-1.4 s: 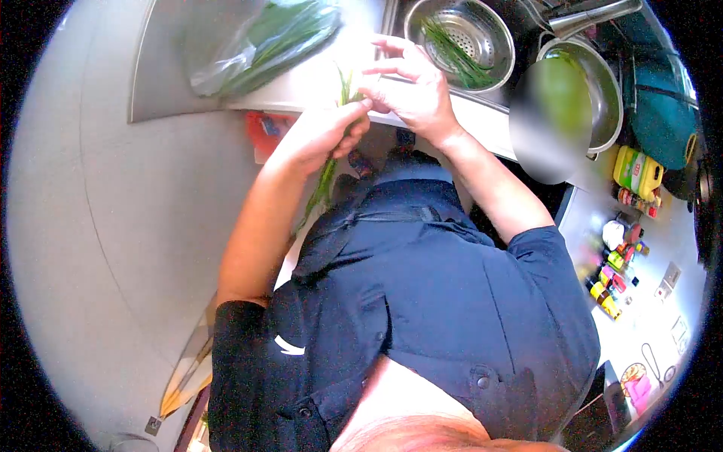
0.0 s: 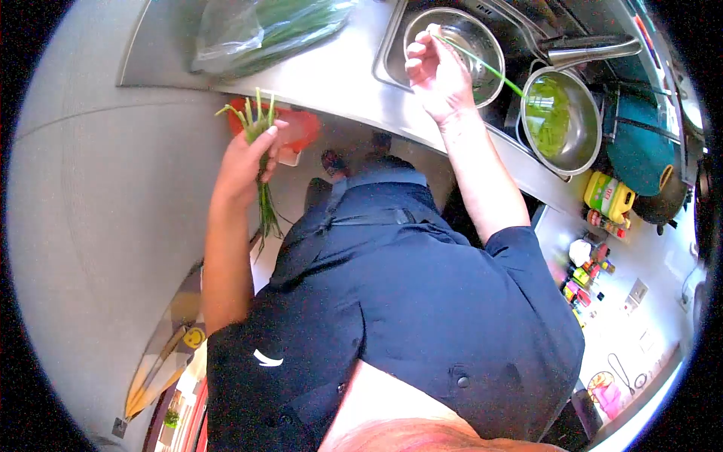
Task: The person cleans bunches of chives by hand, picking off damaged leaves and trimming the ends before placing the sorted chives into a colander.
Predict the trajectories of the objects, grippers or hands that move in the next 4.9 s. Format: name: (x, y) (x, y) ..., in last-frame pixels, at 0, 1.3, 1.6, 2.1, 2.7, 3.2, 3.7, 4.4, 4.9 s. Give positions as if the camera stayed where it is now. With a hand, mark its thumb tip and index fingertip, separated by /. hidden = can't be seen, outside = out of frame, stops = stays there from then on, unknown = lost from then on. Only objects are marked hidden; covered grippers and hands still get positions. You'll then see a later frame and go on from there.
small bunch of chives: (260, 160) (211, 178) (203, 187) (203, 200) (202, 137) (453, 37) (451, 62) hidden hidden
clear plastic bag of chives: (271, 34) (271, 34) (271, 34) (271, 34) (271, 34) (271, 34) (271, 34) (263, 15) (260, 23)
left hand: (276, 129)/(287, 126) (245, 136)/(249, 142) (232, 153)/(234, 161) (217, 169)/(224, 172) (186, 109)/(199, 99) (428, 41)/(415, 28) (301, 108)/(300, 99) (224, 172)/(232, 158) (204, 188)/(211, 174)
right hand: (438, 33)/(429, 31) (261, 103)/(245, 97) (255, 128)/(244, 127) (247, 126)/(247, 120) (236, 123)/(232, 117) (444, 66)/(446, 63) (451, 63)/(460, 62) (250, 15)/outside (285, 70)/(286, 68)

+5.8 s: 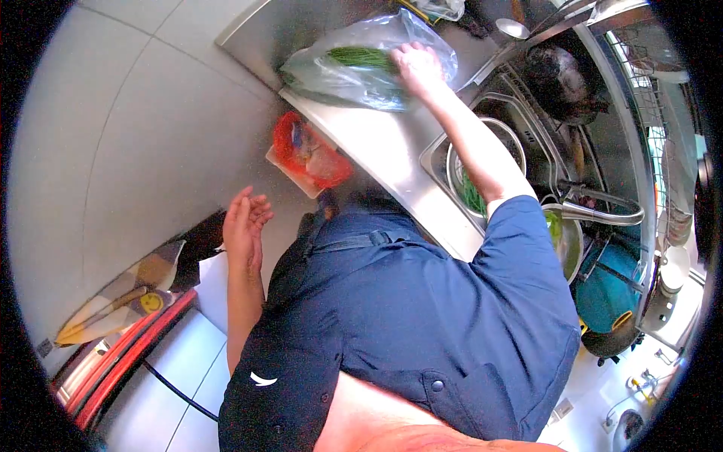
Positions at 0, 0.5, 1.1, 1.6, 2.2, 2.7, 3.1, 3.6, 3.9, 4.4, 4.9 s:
right hand: (403, 74)/(393, 54) (406, 73)/(402, 55) (407, 72)/(400, 56) (403, 70)/(393, 55) (404, 76)/(400, 48) (405, 68)/(403, 57) (404, 75)/(406, 60) (402, 74)/(405, 60) (406, 64)/(404, 53) (395, 59)/(400, 44) (405, 51)/(408, 54)

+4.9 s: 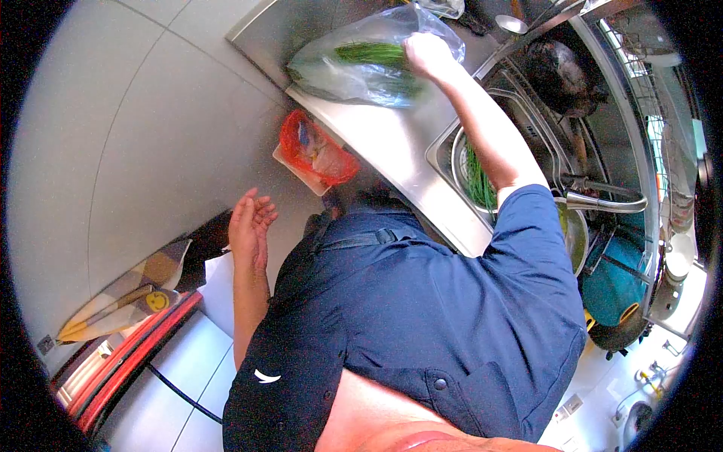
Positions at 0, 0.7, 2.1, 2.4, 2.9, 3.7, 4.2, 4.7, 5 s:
thick bunch of chives: (375, 53) (382, 45) (330, 135) (308, 132) (303, 138) (301, 149) (292, 139) (279, 146) (297, 147)
left hand: (248, 200)/(254, 189) (248, 198)/(255, 188) (384, 95)/(387, 100) (327, 94)/(344, 105) (313, 99)/(340, 101) (325, 135)/(339, 120) (287, 102)/(299, 88) (249, 108)/(274, 82) (274, 101)/(301, 81)
right hand: (409, 49)/(412, 51) (420, 37)/(419, 35) (373, 102)/(362, 97) (350, 112)/(329, 81) (358, 88)/(352, 79) (364, 69)/(360, 62) (351, 111)/(350, 107) (315, 159)/(318, 150) (350, 135)/(346, 135)

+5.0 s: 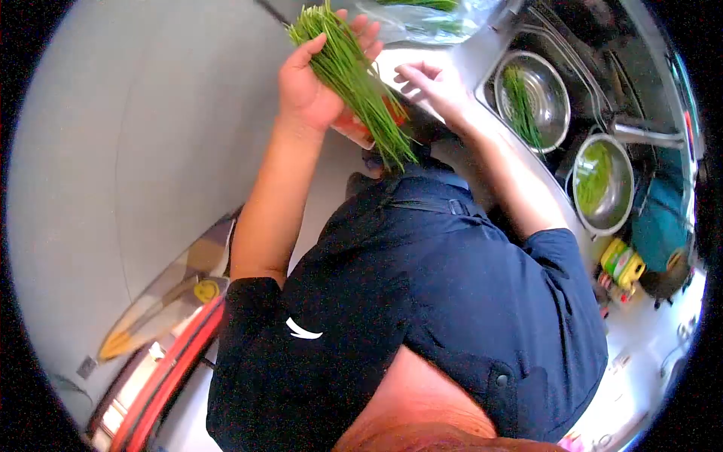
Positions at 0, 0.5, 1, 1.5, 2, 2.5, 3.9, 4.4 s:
thick bunch of chives: (352, 82) (474, 104) (506, 113) (480, 110) (470, 112) (470, 114) (463, 111) (464, 114)
left hand: (320, 36)/(345, 15) (476, 53)/(486, 46) (507, 67)/(511, 59) (486, 67)/(497, 70) (475, 68)/(479, 61) (472, 66)/(478, 61) (462, 67)/(469, 62) (462, 76)/(472, 63)
right hand: (402, 70)/(396, 74) (496, 101)/(492, 92) (524, 102)/(516, 99) (514, 100)/(508, 98) (506, 99)/(505, 91) (496, 103)/(498, 92) (491, 104)/(487, 94) (487, 107)/(483, 101)

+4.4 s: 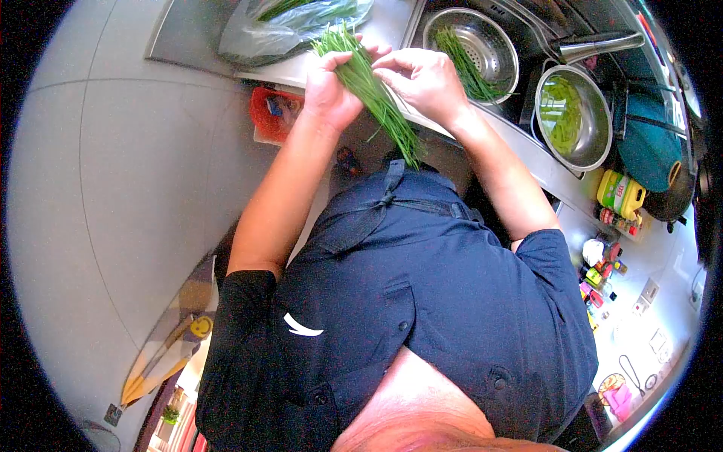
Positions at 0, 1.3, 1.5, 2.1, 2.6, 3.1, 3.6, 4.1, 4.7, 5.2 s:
thick bunch of chives: (367, 90) (361, 88) (358, 87) (312, 95) (236, 153) (233, 161) (231, 140) (230, 148) (394, 48) (432, 51)
left hand: (350, 54)/(361, 37) (348, 50)/(356, 39) (348, 47)/(352, 39) (322, 63)/(325, 56) (229, 117)/(233, 111) (234, 131)/(237, 129) (243, 136)/(238, 131) (212, 116)/(221, 106) (357, 15)/(383, 7) (414, 21)/(432, 16)
right hand: (380, 75)/(378, 69) (390, 63)/(387, 68) (387, 65)/(382, 68) (387, 53)/(381, 55) (299, 97)/(302, 100) (258, 99)/(263, 97) (267, 107)/(268, 103) (272, 113)/(280, 102) (398, 66)/(392, 77) (441, 67)/(423, 75)

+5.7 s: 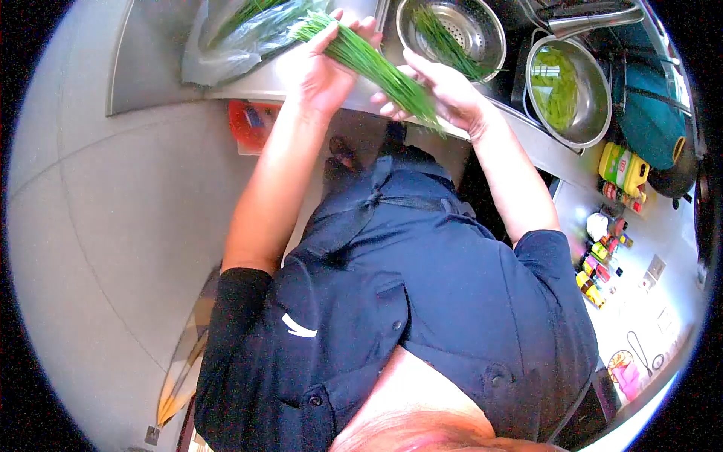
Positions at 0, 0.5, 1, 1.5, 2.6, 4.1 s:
thick bunch of chives: (371, 66) (360, 69) (355, 73) (353, 82) (351, 89) (201, 200)
left hand: (336, 26)/(344, 13) (324, 34)/(325, 24) (318, 40)/(319, 30) (314, 43)/(319, 34) (318, 53)/(317, 42) (160, 199)/(158, 191)
right hand: (409, 52)/(377, 81) (400, 87)/(403, 74) (398, 84)/(403, 79) (405, 74)/(408, 72) (382, 98)/(386, 84) (271, 140)/(262, 134)

